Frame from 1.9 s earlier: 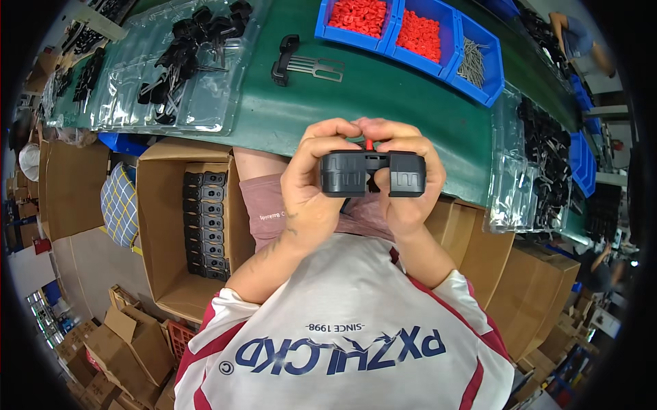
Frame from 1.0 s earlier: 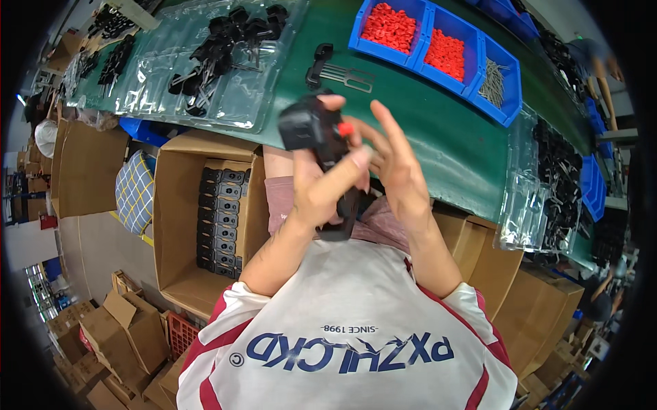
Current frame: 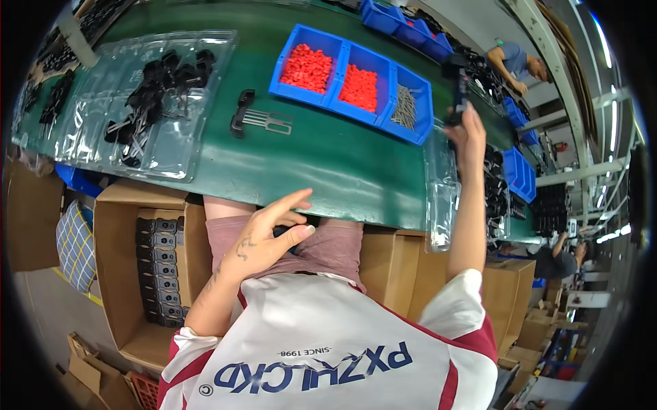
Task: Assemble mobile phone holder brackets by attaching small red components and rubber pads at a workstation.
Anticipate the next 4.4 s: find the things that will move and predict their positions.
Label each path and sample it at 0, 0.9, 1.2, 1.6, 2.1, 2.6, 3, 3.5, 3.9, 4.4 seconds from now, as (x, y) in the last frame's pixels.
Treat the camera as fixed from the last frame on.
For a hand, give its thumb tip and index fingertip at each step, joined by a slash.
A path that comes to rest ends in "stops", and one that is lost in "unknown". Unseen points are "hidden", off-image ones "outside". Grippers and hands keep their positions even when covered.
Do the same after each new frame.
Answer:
black plastic holder base plate: hidden (196, 325) (197, 324) (197, 311) (176, 238) (249, 224) (337, 223) (355, 218) (344, 208) (324, 203)
small red plastic button: hidden hidden hidden hidden (369, 141) (255, 208) (305, 206) (362, 203) (350, 193) (332, 186)
black corner clamp with slotted metal arm: hidden hidden hidden hidden hidden hidden hidden (471, 178) (463, 180) (353, 181)
left hand: (309, 236)/(309, 195) (195, 331)/(195, 329) (199, 329)/(196, 326) (203, 314)/(201, 310) (170, 243)/(173, 236) (236, 231)/(248, 205) (332, 236)/(333, 205) (353, 221)/(351, 192) (340, 211)/(344, 195) (303, 190)/(326, 187)
right hand: (467, 112)/(457, 102) (339, 61)/(330, 53) (336, 55)/(335, 48) (366, 67)/(365, 57) (372, 138)/(372, 128) (259, 217)/(258, 211) (343, 217)/(349, 211) (467, 186)/(470, 177) (464, 180)/(463, 163) (364, 189)/(354, 163)

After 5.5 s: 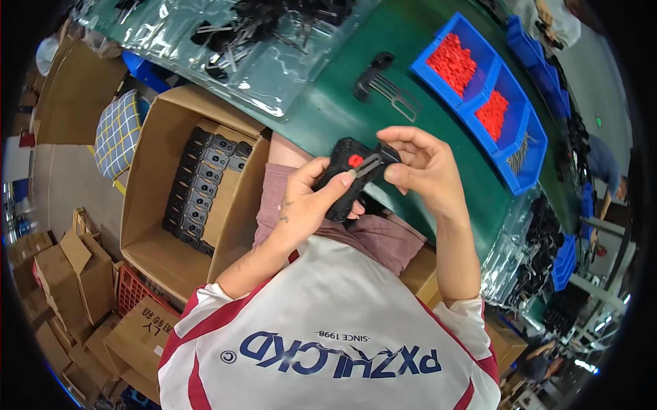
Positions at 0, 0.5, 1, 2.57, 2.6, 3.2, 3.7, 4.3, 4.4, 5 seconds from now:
black plastic holder base plate: (346, 180) (286, 173) (310, 171) (353, 209) (353, 210) (345, 191) (342, 173) (386, 179) (388, 180) (393, 179)
small red plastic button: (355, 161) (291, 150) (318, 148) (368, 182) (368, 184) (347, 161) (343, 142) (391, 142) (394, 143) (399, 151)
black corner clamp with slotted metal arm: (384, 157) (320, 141) (350, 142) (402, 182) (402, 183) (373, 144) (369, 122) (418, 126) (421, 127) (430, 138)
black corner clamp with slotted metal arm: hidden (331, 12) (378, 45) (358, 155) (357, 157) (325, 143) (321, 121) (375, 117) (377, 117) (379, 126)
wide black clamp with metal rack plate: (382, 85) (382, 85) (382, 85) (382, 85) (382, 85) (380, 72) (415, 142) (382, 199) (383, 200) (385, 209)
left hand: (347, 178)/(350, 172) (286, 169)/(292, 160) (302, 174)/(314, 159) (350, 194)/(350, 197) (350, 192)/(350, 198) (341, 174)/(330, 193) (337, 155)/(334, 167) (380, 153)/(381, 163) (378, 156)/(385, 158) (386, 205)/(394, 164)
right hand: (386, 173)/(385, 133) (329, 12)/(341, 8) (374, 41)/(378, 39) (355, 153)/(336, 143) (353, 154)/(335, 144) (361, 85)/(368, 72) (412, 171)/(422, 156) (393, 231)/(396, 229) (395, 232)/(397, 230) (394, 242)/(398, 237)

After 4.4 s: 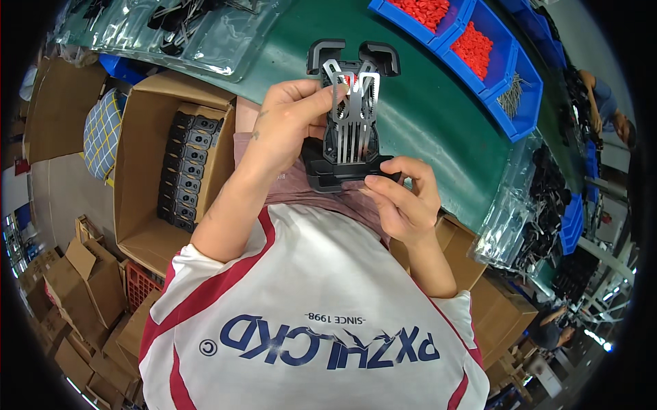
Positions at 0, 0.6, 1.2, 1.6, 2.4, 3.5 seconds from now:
black plastic holder base plate: (350, 122) (354, 119) (390, 147) (381, 145) (350, 145) (352, 146)
small red plastic button: (350, 80) (357, 87) (398, 115) (388, 111) (358, 104) (358, 102)
black corner clamp with slotted metal arm: (379, 58) (391, 68) (438, 103) (430, 94) (406, 78) (405, 76)
black corner clamp with slotted metal arm: (325, 54) (329, 63) (378, 80) (362, 74) (324, 64) (325, 63)
wide black clamp with metal rack plate: (350, 147) (352, 155) (381, 186) (376, 187) (341, 196) (348, 194)
left hand: (333, 95)/(343, 98) (349, 150)/(354, 103) (361, 182)/(372, 102) (354, 171)/(320, 65) (319, 171)/(284, 61) (330, 169)/(284, 60)
right hand: (369, 183)/(368, 178) (369, 194)/(369, 186) (386, 163)/(400, 111) (377, 162)/(390, 110) (467, 42)/(465, 42) (475, 47)/(477, 47)

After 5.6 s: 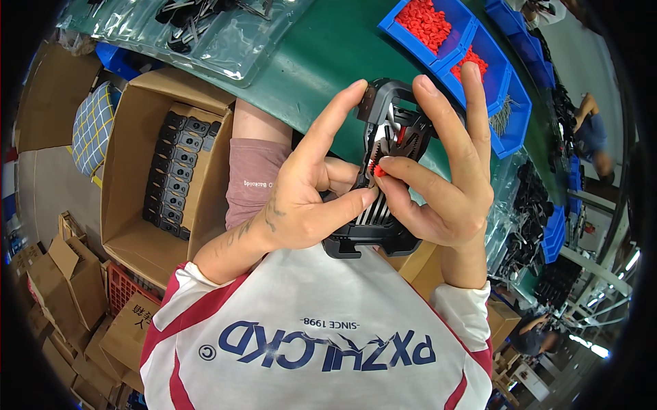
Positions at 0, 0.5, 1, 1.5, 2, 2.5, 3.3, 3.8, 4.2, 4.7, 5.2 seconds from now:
black plastic holder base plate: (392, 166) (384, 166) (383, 166) (369, 193) (370, 188) (358, 171) (367, 156) (376, 167) (372, 168) (374, 173) (383, 177)
small red plastic button: (400, 134) (393, 129) (392, 131) (381, 159) (381, 155) (364, 133) (373, 123) (384, 135) (381, 136) (382, 140) (388, 145)
black corner clamp with slotted metal arm: (427, 115) (431, 112) (436, 113) (437, 143) (435, 137) (410, 109) (418, 102) (428, 118) (425, 118) (427, 125) (429, 130)
black corner clamp with slotted metal arm: (384, 98) (383, 99) (373, 94) (350, 117) (352, 112) (333, 91) (346, 83) (364, 96) (357, 95) (358, 103) (366, 117)
wide black clamp with metal rack plate: (377, 213) (374, 206) (373, 212) (355, 241) (359, 236) (349, 219) (358, 202) (367, 209) (362, 213) (365, 217) (377, 217)
small red plastic gear: (379, 170) (372, 165) (369, 166) (351, 196) (354, 192) (341, 170) (352, 157) (361, 167) (357, 170) (359, 174) (369, 178)
small red plastic gear: hidden hidden hidden hidden hidden hidden (426, 176) (387, 164) (385, 175) (385, 179) hidden
left hand: (360, 199)/(347, 90) (359, 199)/(345, 94) (352, 198)/(332, 91) (343, 212)/(316, 92) (338, 210)/(309, 92) (333, 195)/(299, 88) (341, 180)/(308, 79) (351, 188)/(318, 84) (345, 191)/(315, 88) (350, 195)/(316, 93) (360, 198)/(333, 100)
right hand: (387, 172)/(389, 163) (379, 170)/(394, 165) (487, 87)/(500, 68) (460, 62)/(459, 62) (459, 62)/(458, 64) (462, 65)/(460, 62) (421, 171)/(426, 151) (386, 179)/(392, 168) (408, 180)/(414, 177) (384, 186)/(393, 187) (389, 177)/(404, 190)

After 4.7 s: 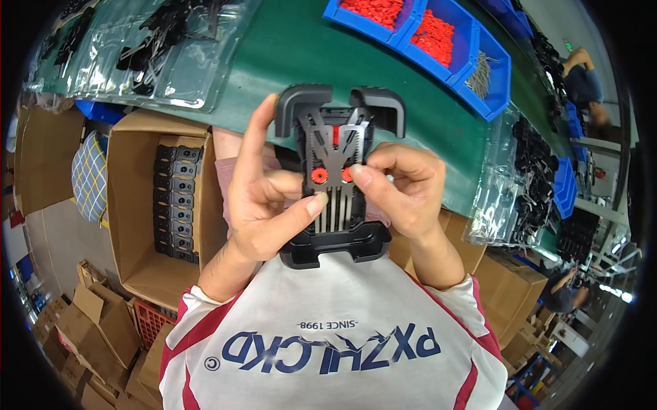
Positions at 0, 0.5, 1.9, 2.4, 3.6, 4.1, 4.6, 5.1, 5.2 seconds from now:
black plastic holder base plate: (335, 171) (346, 173) (307, 142) (336, 149) (325, 146) (338, 159) (332, 151) stops
small red plastic button: (336, 135) (345, 138) (303, 113) (334, 114) (322, 113) (339, 123) (329, 117) stops
black corner clamp with slotted metal arm: (380, 107) (386, 111) (327, 78) (368, 82) (354, 82) (376, 90) (361, 87) stops
black corner clamp with slotted metal arm: (302, 105) (313, 116) (263, 86) (299, 84) (295, 90) (304, 88) (302, 88) (303, 96) (305, 96)
wide black clamp with metal rack plate: (335, 217) (348, 215) (314, 188) (336, 196) (325, 191) (338, 206) (332, 196) stops
small red plastic gear: (319, 175) (331, 177) (291, 148) (322, 151) (315, 149) (324, 160) stops
small red plastic gear: (348, 174) hidden (319, 145) (349, 149) (339, 143) (353, 160) (344, 149) stops
thin metal spring: hidden hidden (428, 97) (397, 124) (324, 179) (333, 196) (332, 187) stops
left hand: (314, 198)/(260, 106) (326, 199)/(275, 109) (290, 171)/(241, 99) (314, 175)/(272, 92) (314, 176)/(261, 98) (316, 183)/(269, 96) (314, 180)/(265, 96) (319, 178)/(259, 101) (323, 180)/(261, 101)
right hand: (350, 181)/(361, 180) (354, 171)/(374, 181) (450, 89)/(443, 86) (383, 135)/(379, 114) (333, 199)/(331, 172) (363, 167)/(370, 128) (356, 190)/(361, 166) (353, 193)/(346, 170) (359, 193)/(351, 171)

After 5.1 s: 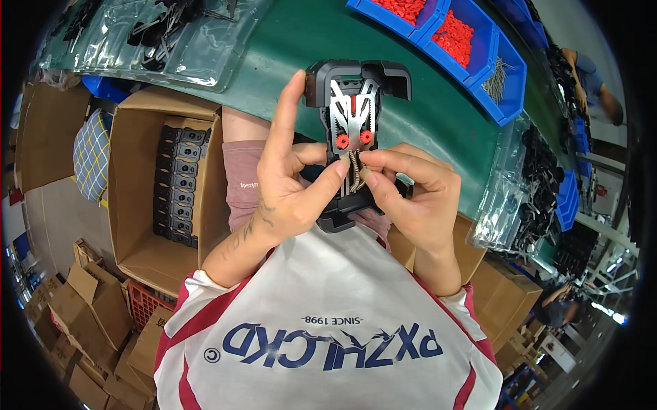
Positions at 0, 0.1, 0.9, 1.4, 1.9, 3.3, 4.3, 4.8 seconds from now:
black plastic holder base plate: (354, 140) (357, 141) (404, 144) (417, 165) (419, 137) (386, 137) (429, 158) (430, 133)
small red plastic button: (353, 105) (356, 105) hidden hidden (415, 111) (376, 111) (428, 142) hidden
black corner clamp with slotted metal arm: (388, 78) (392, 79) (437, 100) (445, 118) (433, 84) (416, 124) (456, 178) (465, 136)
black corner clamp with slotted metal arm: (331, 78) (333, 78) (415, 93) (425, 116) (393, 96) (353, 138) (402, 166) (419, 109)
wide black clamp with metal rack plate: (352, 182) (354, 183) (393, 172) (411, 189) (426, 162) hidden hidden hidden
small red plastic gear: (342, 140) (344, 141) (401, 137) (415, 159) (412, 138) hidden hidden hidden
small red plastic gear: (366, 136) (369, 137) (410, 139) (423, 160) (426, 131) hidden hidden hidden
thin metal spring: (352, 172) (354, 174) (394, 165) (411, 185) (422, 159) hidden hidden hidden
thin metal spring: (359, 170) (361, 172) (398, 165) (414, 184) (427, 156) hidden hidden hidden
black plastic holder cover plate: hidden hidden (385, 244) (384, 239) (437, 244) (392, 155) (428, 176) (415, 145)
left hand: (339, 163)/(283, 78) (343, 166)/(286, 79) (402, 159)/(396, 117) (415, 175)/(412, 145) (410, 152)/(411, 140) (371, 160)/(371, 116) (406, 171)/(411, 137) (422, 161)/(423, 98)
right hand: (371, 182)/(367, 158) (378, 183)/(373, 159) (393, 248)/(395, 244) (387, 240)/(390, 238) (448, 257)/(438, 229) (406, 158)/(421, 136) (413, 165)/(429, 150) (432, 131)/(452, 104)

